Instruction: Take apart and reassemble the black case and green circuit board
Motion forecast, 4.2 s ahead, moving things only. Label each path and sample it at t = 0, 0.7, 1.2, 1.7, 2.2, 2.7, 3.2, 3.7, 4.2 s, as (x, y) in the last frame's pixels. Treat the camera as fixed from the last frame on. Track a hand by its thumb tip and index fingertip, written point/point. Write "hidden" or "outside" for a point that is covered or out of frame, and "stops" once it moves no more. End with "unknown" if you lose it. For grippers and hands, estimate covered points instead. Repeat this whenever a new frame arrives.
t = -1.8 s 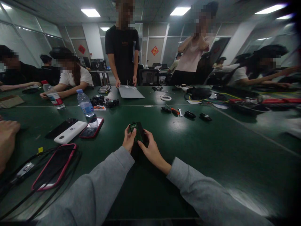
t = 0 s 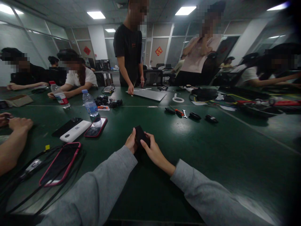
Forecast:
black plastic case: (142, 136) (142, 134) (142, 133) (141, 130) (140, 129) (142, 128) (145, 126) (142, 128) (151, 125)
right hand: (143, 141)/(145, 133) (145, 139)/(146, 133) (146, 138)/(146, 133) (139, 138)/(145, 128) (139, 137)/(144, 125) (140, 135)/(145, 124) (143, 132)/(149, 123) (141, 134)/(146, 124) (150, 128)/(157, 123)

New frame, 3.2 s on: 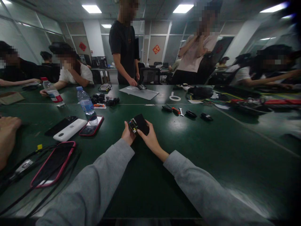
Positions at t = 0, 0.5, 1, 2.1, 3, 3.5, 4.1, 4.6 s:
black plastic case: (142, 124) (139, 126) (148, 123) (144, 128) stops
green circuit board: (133, 126) (133, 128) (133, 127) (134, 128) (146, 124) (148, 119) (147, 123) (156, 118)
left hand: (126, 121)/(135, 120) (127, 121)/(135, 120) (124, 121)/(134, 121) (126, 120)/(133, 119) (141, 121)/(141, 114) (138, 122)/(138, 113) (145, 130)/(144, 119) (133, 125)/(132, 119)
right hand: (139, 130)/(146, 120) (138, 132)/(143, 122) (147, 126)/(154, 121) (146, 130)/(145, 124) (143, 131)/(146, 117) (149, 123)/(146, 120) (151, 124)/(147, 123) (158, 114)/(153, 115)

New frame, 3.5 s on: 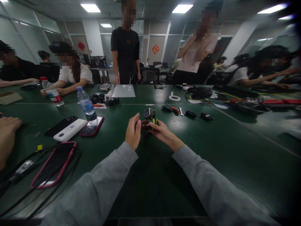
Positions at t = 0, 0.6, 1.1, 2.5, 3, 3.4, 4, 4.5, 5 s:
black plastic case: (145, 131) (145, 131) (145, 131) hidden hidden hidden (135, 135) (138, 136) (143, 137)
green circuit board: (149, 119) (148, 123) (157, 117) hidden hidden hidden (135, 130) (136, 131) (139, 132)
left hand: (140, 122)/(140, 113) (146, 130)/(145, 119) (134, 125)/(134, 119) (130, 124)/(130, 118) (132, 124)/(131, 118) (133, 124)/(132, 119) (136, 124)/(133, 124) (136, 124)/(134, 123) (139, 126)/(138, 122)
right hand: (150, 123)/(147, 119) (153, 124)/(148, 123) (159, 114)/(154, 115) unknown

